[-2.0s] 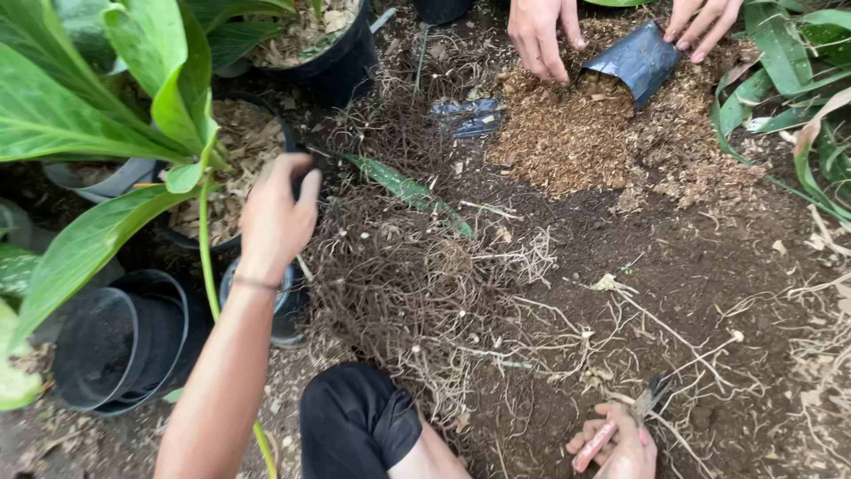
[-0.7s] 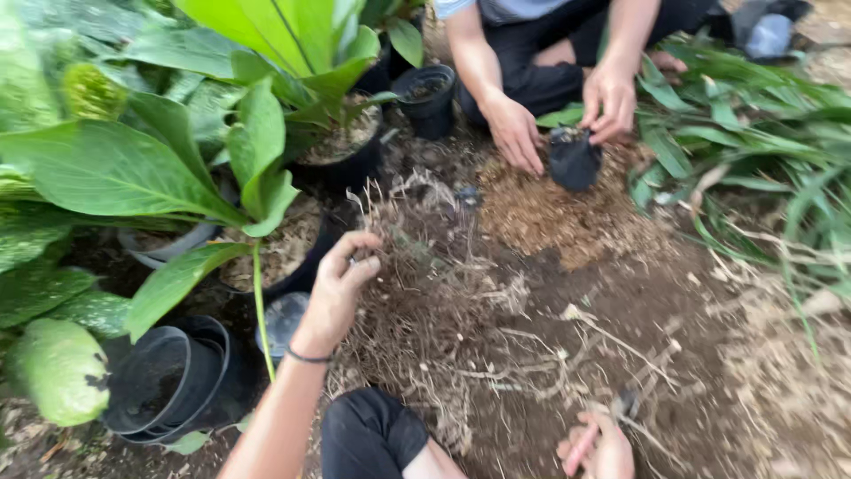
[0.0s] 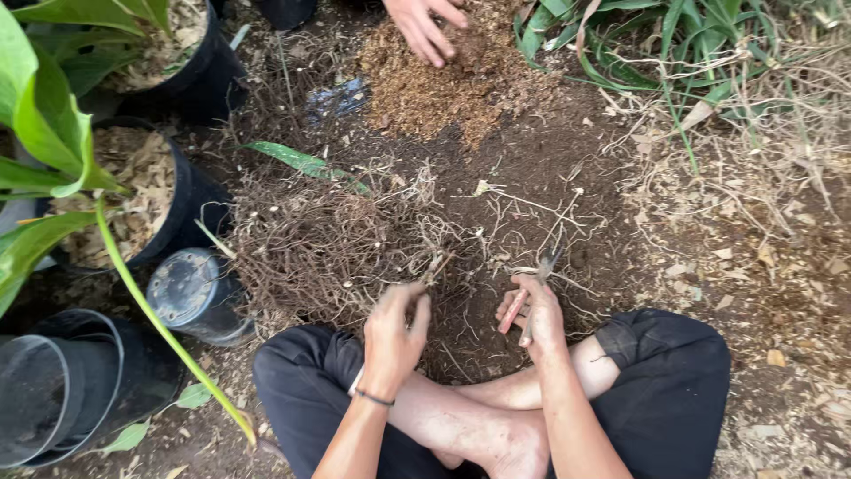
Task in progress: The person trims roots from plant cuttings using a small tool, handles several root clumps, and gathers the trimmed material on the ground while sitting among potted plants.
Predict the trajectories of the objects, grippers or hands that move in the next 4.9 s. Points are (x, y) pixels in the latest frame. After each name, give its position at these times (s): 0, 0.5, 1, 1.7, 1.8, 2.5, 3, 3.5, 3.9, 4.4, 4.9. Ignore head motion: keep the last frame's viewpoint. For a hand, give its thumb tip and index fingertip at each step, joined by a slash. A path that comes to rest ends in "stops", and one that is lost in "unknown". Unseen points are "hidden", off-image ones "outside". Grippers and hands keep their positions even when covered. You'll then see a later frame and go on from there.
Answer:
pruning shears with pink handles: (536, 283) (534, 304) (536, 316) (507, 334) (509, 336) (517, 335) (558, 307) (501, 324) (505, 320) (502, 309) (567, 299)
tangled root clump with stem: (433, 266) (441, 257) (445, 263) (467, 281) (464, 274) (431, 259) (415, 269) (441, 313) (441, 311) (447, 300) (360, 319)
left hand: (435, 302)/(431, 286) (446, 285)/(438, 274) (427, 291)/(428, 281) (461, 320)/(458, 304) (454, 313)/(453, 295) (409, 279)/(410, 267) (413, 290)/(415, 272) (454, 342)/(468, 326) (459, 332)/(464, 314) (466, 352)/(473, 338) (367, 327)/(368, 310)
right hand: (524, 278)/(515, 280) (522, 299)/(516, 299) (519, 322)/(514, 313) (481, 346)/(479, 321) (482, 348)/(483, 321) (484, 350)/(490, 327) (531, 317)/(553, 284) (492, 339)/(469, 314) (501, 338)/(476, 313) (507, 319)/(491, 290) (545, 297)/(541, 275)

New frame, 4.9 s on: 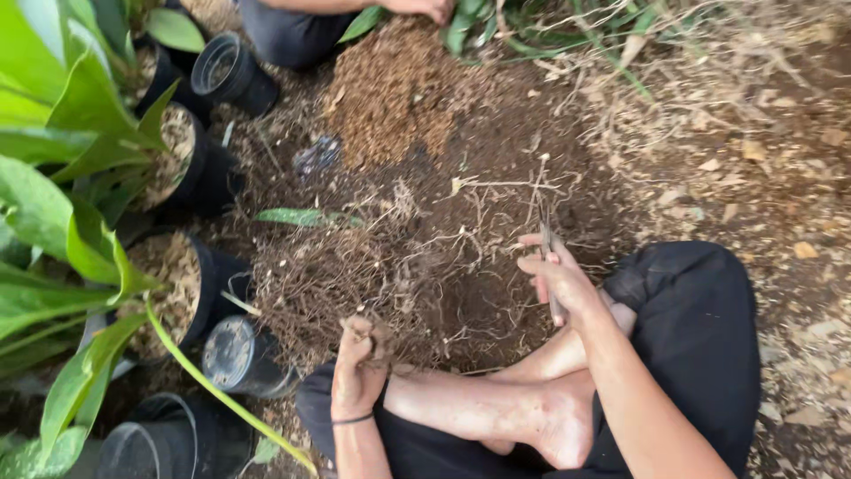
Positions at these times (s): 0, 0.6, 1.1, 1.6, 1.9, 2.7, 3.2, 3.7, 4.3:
pruning shears with pink handles: (548, 255) (452, 345) (537, 261) (255, 230) (416, 205) (549, 251) (539, 263) (539, 255) (538, 250)
tangled root clump with stem: (379, 339) (327, 354) (516, 289) (285, 268) (266, 287) hidden hidden hidden hidden
small root cutting: hidden hidden hidden (353, 303) (353, 303) (512, 241) (507, 217) (521, 226) (516, 231)
left hand: (367, 343)/(366, 327) (275, 354)/(281, 341) (297, 319)/(299, 303) (403, 314)/(380, 302) (388, 300)/(352, 290) (511, 251)/(504, 241) (501, 225)/(487, 210) (515, 244)/(506, 229) (512, 244)/(501, 234)
right hand: (523, 260)/(518, 241) (440, 367)/(437, 342) (540, 298)/(513, 241) (249, 267)/(228, 240) (400, 230)/(385, 210) (542, 256)/(527, 251) (524, 273)/(522, 275) (526, 267)/(521, 263) (529, 254)/(529, 258)

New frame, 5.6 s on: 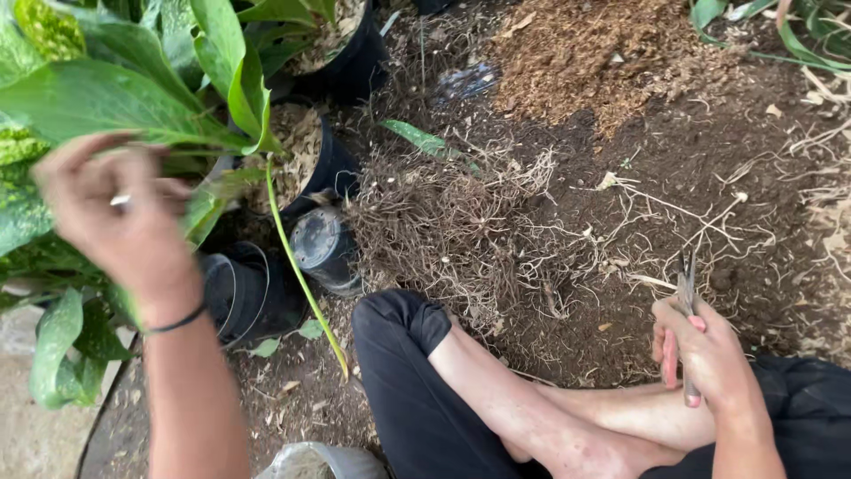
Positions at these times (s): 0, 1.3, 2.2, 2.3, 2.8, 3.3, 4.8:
pruning shears with pink handles: (686, 303) (663, 314) (648, 335) (642, 338) (609, 320) (595, 328) (611, 336)
thick rhizome with thin roots: hidden hidden (510, 258) (541, 273) (569, 300) (561, 296) (570, 328)
left hand: (144, 154)/(119, 146) (499, 275)/(476, 264) (513, 294)/(514, 285) (524, 303)/(524, 290) (540, 332)/(541, 311) (545, 326)/(543, 320) (546, 351)/(564, 351)
right hand: (662, 305)/(660, 312) (634, 316)/(631, 318) (612, 346)/(614, 322) (598, 344)/(601, 317) (575, 320)/(580, 308) (574, 320)/(581, 314) (585, 340)/(585, 329)

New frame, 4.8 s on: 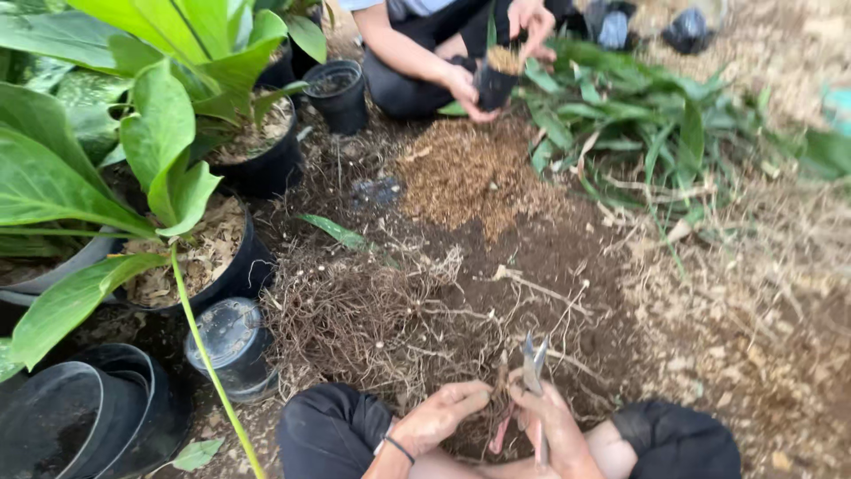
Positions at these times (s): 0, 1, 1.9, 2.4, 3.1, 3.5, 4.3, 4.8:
pruning shears with pink handles: (531, 379) (564, 373) (524, 345) (519, 412) (524, 413) (519, 408) (515, 407) (510, 406)
thick rhizome with thin roots: (500, 377) (477, 373) (460, 336) (487, 336) (509, 351) (517, 363) stops
left hand: (485, 399)/(498, 398) (451, 362)/(471, 364) (458, 367)/(460, 349) (478, 369)/(471, 362) (481, 371)/(483, 362) (487, 382)/(491, 371) stops
right hand: (513, 386)/(509, 377) (533, 368)/(531, 362) (499, 359)/(502, 326) (508, 421)/(511, 417) (512, 423)/(519, 421) (505, 418)/(512, 416) (503, 411)/(510, 408) (498, 411)/(504, 412)

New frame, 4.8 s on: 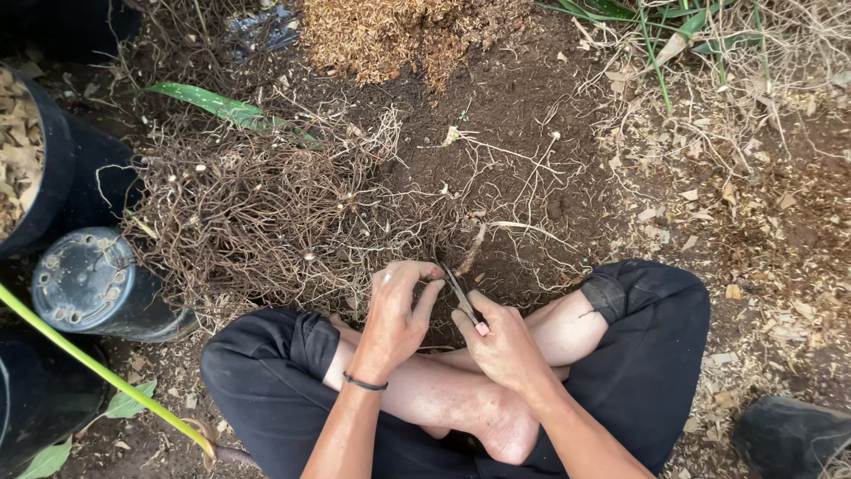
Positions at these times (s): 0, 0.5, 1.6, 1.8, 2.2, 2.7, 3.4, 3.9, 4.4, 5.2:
pruning shears with pink handles: (465, 305) (472, 305) (466, 301) (462, 298) (492, 272) (476, 275) (511, 274) (526, 278) (523, 288) (465, 295)
thick rhizome with thin roots: (468, 258) (460, 248) (460, 246) (457, 244) (427, 246) (441, 249) (472, 242) (475, 271) (421, 261) (460, 268)
left hand: (437, 283)/(437, 274) (430, 279)/(427, 267) (434, 283)/(429, 270) (431, 279)/(427, 268) (396, 259)/(394, 250) (396, 286)/(395, 275) (317, 238)/(289, 212) (457, 252)/(443, 255) (383, 241)/(392, 270) (445, 268)/(440, 267)
right hand: (453, 314)/(458, 312) (459, 324)/(464, 327) (452, 308)/(462, 307) (449, 306)/(460, 309) (470, 281)/(473, 285) (463, 288)/(441, 267) (498, 295)/(481, 275) (519, 295)/(497, 277) (513, 301)/(489, 282) (447, 314)/(445, 310)

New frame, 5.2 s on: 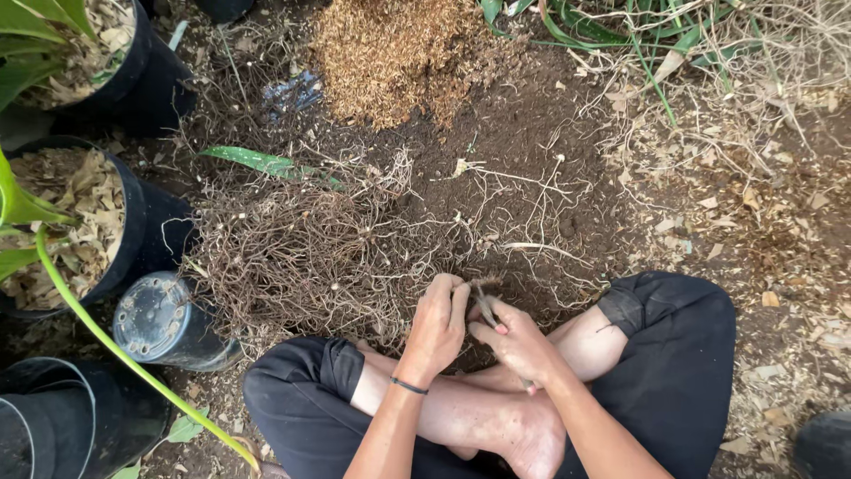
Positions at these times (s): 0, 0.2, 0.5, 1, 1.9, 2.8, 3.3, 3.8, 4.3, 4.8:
pruning shears with pink handles: (488, 311) (492, 310) (490, 309) (487, 308) (556, 274) (559, 271) (558, 276) (525, 296) (512, 296) (518, 293)
thick rhizome with thin roots: (479, 286) (480, 285) (484, 280) (480, 283) (245, 272) hidden hidden hidden hidden hidden
short dark root piece: hidden hidden hidden hidden hidden (460, 324) (479, 324) (477, 311) (470, 317) (466, 301)
left hand: (464, 287)/(460, 287) (467, 292)/(463, 288) (469, 293)/(467, 289) (466, 291)/(465, 287) (240, 281)/(242, 276) (473, 334)/(458, 322) (488, 342)/(483, 331) (476, 312)/(476, 314) (483, 313)/(482, 318) (473, 305)/(475, 307)
right hand: (472, 330)/(471, 327) (476, 322)/(476, 318) (472, 315)/(473, 313) (478, 318)/(485, 319) (539, 276)/(533, 279) (541, 274)/(532, 276) (540, 274)/(534, 275) (499, 311)/(503, 305) (490, 314)/(495, 302) (493, 308)/(500, 295)

